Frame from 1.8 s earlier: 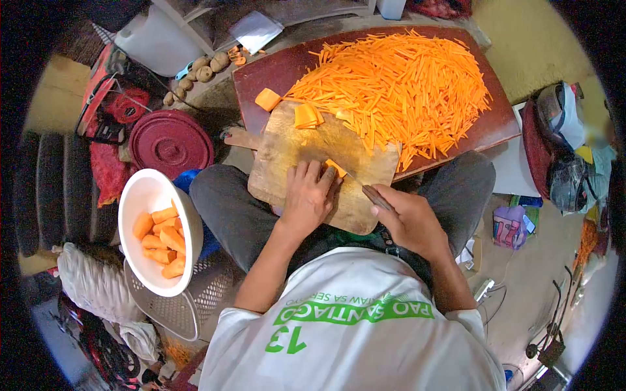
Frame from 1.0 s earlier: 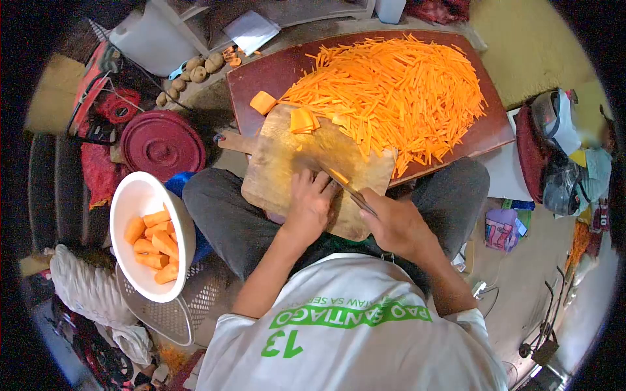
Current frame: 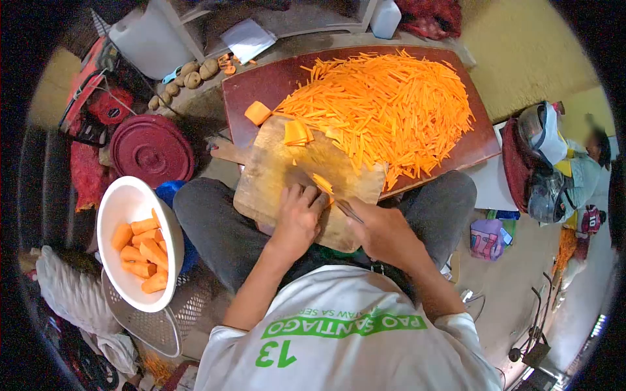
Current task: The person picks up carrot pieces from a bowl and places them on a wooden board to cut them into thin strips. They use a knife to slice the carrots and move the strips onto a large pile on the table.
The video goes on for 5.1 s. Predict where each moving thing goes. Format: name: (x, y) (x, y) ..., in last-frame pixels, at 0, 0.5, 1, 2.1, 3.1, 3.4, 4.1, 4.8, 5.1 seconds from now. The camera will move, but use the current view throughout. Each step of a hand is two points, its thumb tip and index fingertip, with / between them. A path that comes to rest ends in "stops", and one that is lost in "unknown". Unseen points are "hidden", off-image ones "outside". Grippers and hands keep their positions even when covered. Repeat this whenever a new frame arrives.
kitchen knife with wooden handle: (330, 196) (347, 215) (347, 219) (342, 213) (343, 216) (342, 206) (378, 171) (365, 185) (354, 209)
carrot slice: (295, 133) (295, 133) (295, 133) (295, 133) (295, 133) (295, 133) (295, 133) (305, 148) (325, 192)
left hand: (318, 214)/(326, 195) (318, 214)/(325, 198) (315, 216)/(322, 200) (315, 217)/(320, 203) (304, 213)/(305, 198) (297, 201)/(296, 191) (302, 159)/(298, 147) (308, 161)/(300, 142) (328, 211)/(326, 196)
right hand: (352, 223)/(351, 208) (360, 239)/(361, 225) (359, 241)/(359, 227) (354, 237)/(355, 226) (366, 242)/(360, 227) (360, 223)/(356, 211) (390, 195)/(391, 181) (375, 209)/(374, 193) (367, 232)/(364, 216)

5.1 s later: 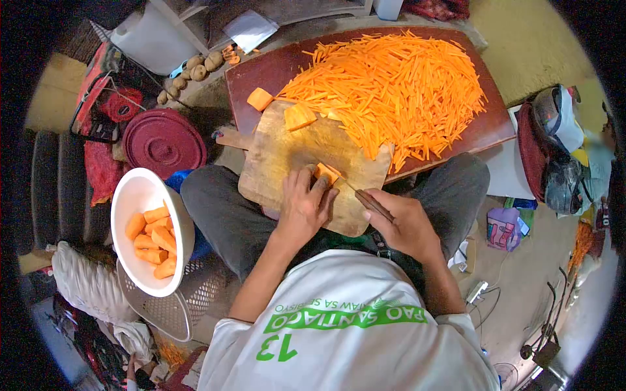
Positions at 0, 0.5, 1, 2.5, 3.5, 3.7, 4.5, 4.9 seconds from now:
kitchen knife with wooden handle: (355, 191) (343, 185) (335, 181) (341, 197) (323, 187) (334, 196) (331, 188) (332, 190)
left hand: (331, 194)/(328, 179) (328, 198)/(331, 177) (325, 200)/(329, 175) (317, 204)/(325, 182) (318, 202)/(323, 184) (317, 201)/(321, 183) stops
right hand: (369, 215)/(367, 198) (361, 217)/(363, 196) (351, 208)/(355, 193) (354, 220)/(354, 205) (341, 210)/(341, 194) (351, 222)/(350, 206) (346, 212)/(346, 201) (347, 214)/(348, 203)

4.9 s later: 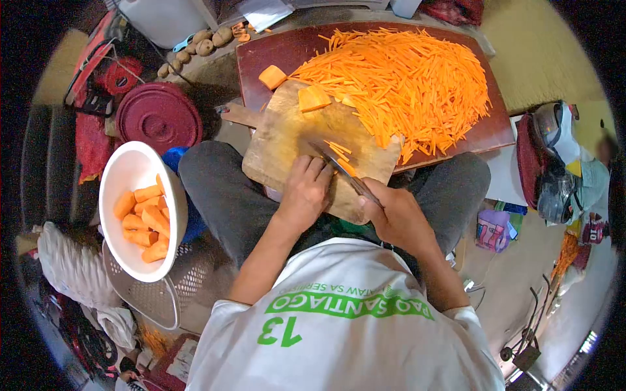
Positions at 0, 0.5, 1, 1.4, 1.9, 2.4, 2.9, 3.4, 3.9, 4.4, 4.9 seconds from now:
kitchen knife with wooden handle: (346, 175) (342, 172) (341, 165) (354, 181) (388, 127) (381, 120) (385, 121) (376, 142) (364, 156) (373, 147) (357, 175)
carrot slice: (342, 160) (341, 159) (335, 160) (343, 158) (380, 131) hidden hidden hidden hidden hidden hidden
carrot slice: (314, 99) (314, 99) (314, 99) (314, 99) (314, 99) hidden hidden hidden (320, 92) (331, 153) (326, 151)
left hand: (327, 185)/(329, 172) (326, 188)/(330, 171) (326, 187)/(330, 170) (315, 176)/(315, 165) (321, 169)/(318, 168) (361, 104)/(353, 87) (370, 92)/(370, 75) (320, 95)/(315, 84) (313, 101)/(310, 83) (336, 167)/(332, 152) (331, 171)/(331, 157)
right hand: (360, 200)/(361, 189) (356, 194)/(355, 183) (354, 187)/(353, 172) (367, 201)/(364, 187) (400, 149)/(401, 134) (397, 151)/(396, 125) (397, 150)/(387, 125) (396, 178)/(397, 151) (383, 187)/(387, 157) (385, 176)/(388, 153) (372, 208)/(370, 175)

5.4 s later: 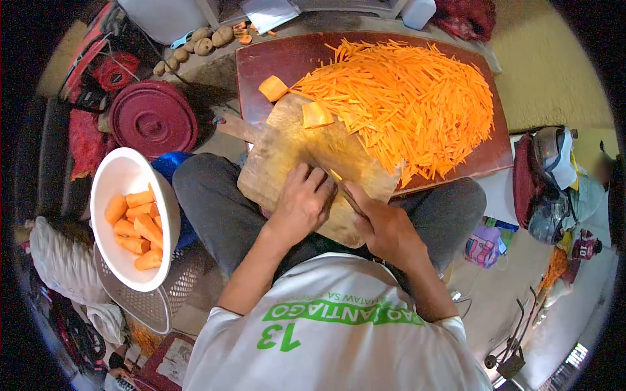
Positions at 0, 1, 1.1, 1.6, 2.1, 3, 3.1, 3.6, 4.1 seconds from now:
kitchen knife with wooden handle: (339, 187) (326, 179) (331, 184) (345, 197) (345, 203) (343, 206) (329, 194) (323, 184) (323, 181)
carrot slice: (333, 178) (322, 169) (325, 170) (327, 172) (323, 171) (322, 172) (322, 170) (321, 170) (317, 172)
left hand: (328, 199)/(331, 184) (319, 201)/(327, 186) (320, 199)/(327, 183) (321, 201)/(325, 185) (317, 200)/(321, 187) (314, 203)/(315, 192) stops
right hand: (357, 222)/(354, 185) (348, 216)/(343, 184) (351, 218)/(345, 184) (356, 229)/(352, 191) (358, 232)/(352, 199) (357, 236)/(351, 203) (343, 225)/(338, 192) (339, 218)/(336, 188) (337, 212)/(334, 180)

